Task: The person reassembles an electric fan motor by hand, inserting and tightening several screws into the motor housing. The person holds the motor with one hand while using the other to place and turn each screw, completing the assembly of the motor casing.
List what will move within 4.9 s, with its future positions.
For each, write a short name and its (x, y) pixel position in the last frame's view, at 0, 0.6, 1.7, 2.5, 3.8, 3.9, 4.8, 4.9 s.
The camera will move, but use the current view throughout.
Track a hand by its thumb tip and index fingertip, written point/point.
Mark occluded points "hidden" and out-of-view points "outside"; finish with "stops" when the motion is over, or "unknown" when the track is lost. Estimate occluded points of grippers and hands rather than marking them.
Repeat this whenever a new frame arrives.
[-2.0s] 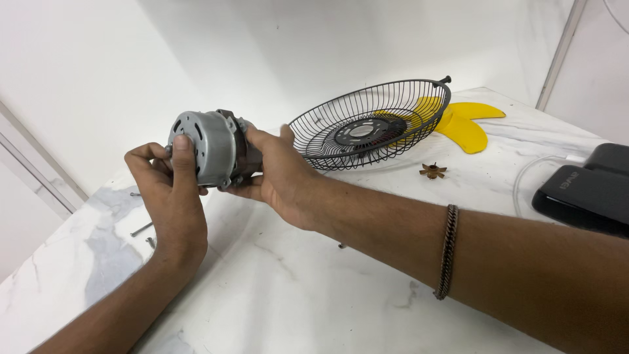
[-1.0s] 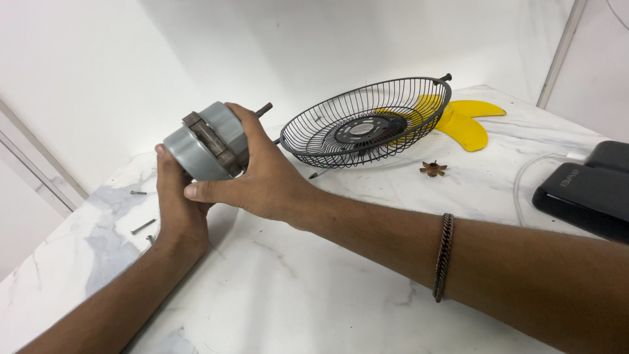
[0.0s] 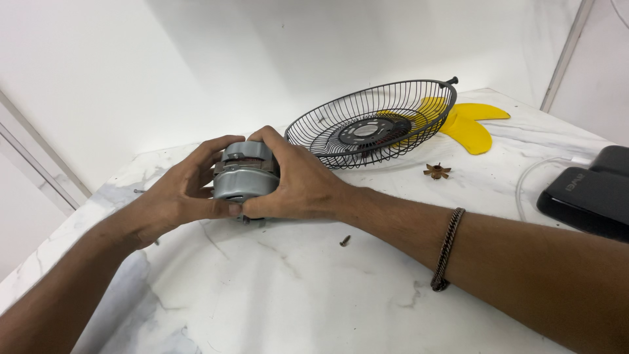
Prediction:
grey metal fan motor: (246, 177) (245, 172) (227, 167) (131, 150) (208, 159) (211, 163) (229, 170) (228, 170)
left hand: (237, 215)/(237, 144) (242, 209)/(231, 152) (222, 184)/(216, 136) (130, 156)/(104, 129) (208, 163)/(187, 136) (212, 166)/(191, 135) (237, 188)/(231, 143) (236, 191)/(233, 143)
right hand: (245, 215)/(249, 152) (251, 206)/(257, 151) (297, 174)/(265, 143) (260, 200)/(252, 195) (251, 220)/(248, 219) (273, 211)/(266, 211) (262, 158)/(267, 158) (254, 150)/(259, 152)

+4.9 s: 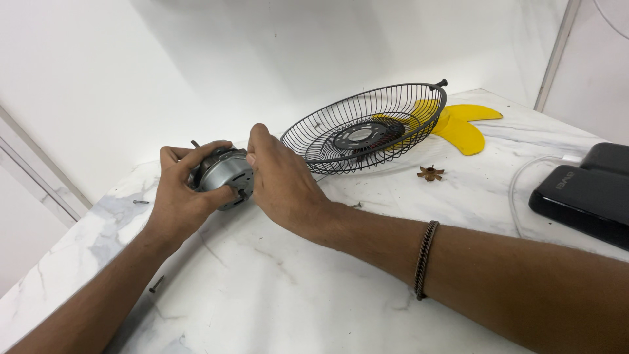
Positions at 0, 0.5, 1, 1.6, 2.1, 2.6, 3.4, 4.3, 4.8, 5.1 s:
long metal screw: hidden (231, 156) (233, 158) (227, 156) (224, 157) (228, 156) hidden (246, 168) hidden hidden
left hand: (232, 197)/(228, 149) (231, 195)/(200, 122) (229, 201)/(225, 151) (233, 201)/(220, 156) (233, 200)/(219, 156) (233, 203)/(223, 156) (226, 208)/(207, 135) (199, 214)/(200, 160) (237, 207)/(224, 153) (236, 207)/(221, 159)
right hand: (248, 156)/(254, 157) (236, 161)/(248, 164) (229, 172)/(248, 170) (228, 166)/(246, 172) (222, 168)/(241, 173) (231, 163)/(245, 170) (225, 171)/(230, 159) (249, 178)/(244, 162) (280, 196)/(274, 182) (272, 204)/(275, 188)

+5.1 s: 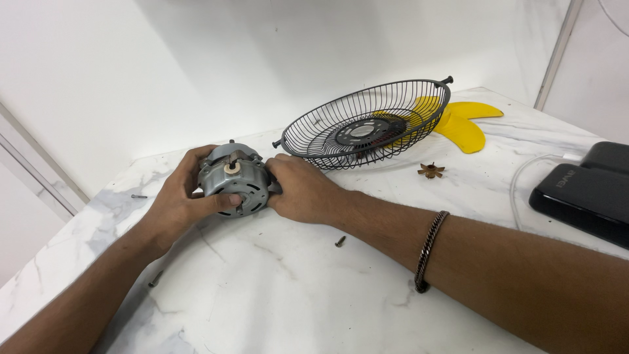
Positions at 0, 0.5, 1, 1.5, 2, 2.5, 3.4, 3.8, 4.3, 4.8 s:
long metal screw: (139, 196) (139, 196) (139, 196) (139, 196) (139, 196) (139, 196) (136, 197) (150, 180) (181, 145) (198, 146)
left hand: (237, 203)/(222, 155) (228, 208)/(216, 158) (230, 209)/(212, 162) (221, 211)/(216, 163) (222, 211)/(219, 162) (219, 212)/(222, 165) (138, 201)/(138, 197) (145, 175)/(148, 181) (174, 144)/(176, 135) (190, 147)/(189, 133)
right hand: (273, 201)/(276, 185) (268, 206)/(272, 191) (267, 205)/(270, 189) (267, 203)/(266, 180) (230, 226)/(244, 144) stops

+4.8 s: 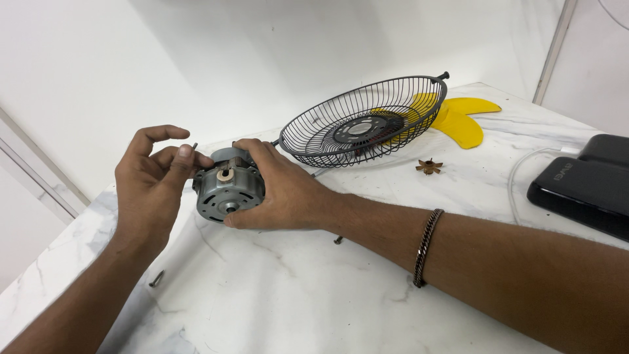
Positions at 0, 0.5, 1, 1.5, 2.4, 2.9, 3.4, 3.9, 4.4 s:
long metal screw: (194, 148) (206, 152) (235, 159) (263, 166) hidden hidden hidden hidden hidden
left hand: (187, 149)/(186, 135) (204, 152)/(202, 135) (243, 192)/(215, 140) (253, 192)/(227, 149) (242, 183)/(218, 157) (253, 188)/(228, 157) (252, 185)/(226, 157) (249, 178)/(230, 148) (241, 176)/(231, 145)
right hand: (230, 226)/(245, 147) (214, 167)/(208, 153) (258, 115)/(264, 121) (264, 159)/(265, 163) (320, 184)/(316, 177) (329, 194)/(329, 190) (327, 196)/(326, 189) (258, 188)/(273, 187) (250, 179)/(266, 173)

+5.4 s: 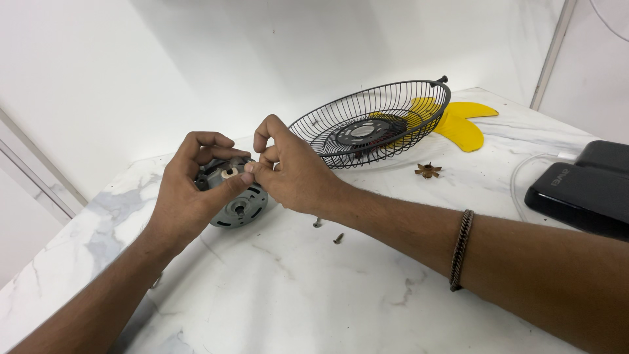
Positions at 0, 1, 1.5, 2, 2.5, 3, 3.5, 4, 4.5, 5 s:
black wire fan grille: (366, 127) (366, 127) (366, 127) (366, 127) (366, 127) (366, 127) (366, 127) (366, 127) (366, 127) (405, 115)
left hand: (248, 176)/(229, 145) (244, 198)/(223, 146) (228, 210)/(210, 161) (214, 214)/(207, 161) (215, 215)/(206, 166) (251, 208)/(218, 156) stops
right hand: (252, 167)/(262, 153) (247, 170)/(255, 170) (252, 174)/(254, 162) (249, 177)/(256, 171) (252, 175)/(260, 170) (251, 179)/(265, 179) (284, 205)/(292, 196) (277, 204)/(270, 187) (282, 188)/(272, 171) (295, 173)/(312, 148)

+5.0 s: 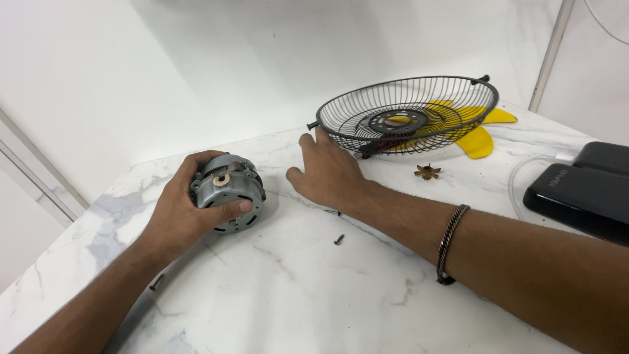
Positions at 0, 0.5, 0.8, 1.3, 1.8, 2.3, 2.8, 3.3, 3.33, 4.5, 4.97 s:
black wire fan grille: (406, 118) (427, 113) stops
left hand: (251, 207)/(221, 163) (250, 207)/(222, 164) (251, 208)/(221, 164) (244, 214)/(228, 160) (242, 209)/(225, 152) (245, 202)/(228, 161) (233, 195)/(239, 159) stops
right hand: (296, 175)/(313, 150) (295, 182)/(323, 171) (298, 185)/(299, 188) (304, 184)/(306, 178) (308, 177)/(306, 178) (309, 172)/(305, 178) (304, 180)/(310, 182) (309, 180)/(316, 177) (308, 180)/(315, 176) (251, 168)/(256, 171) (254, 174)/(257, 171)

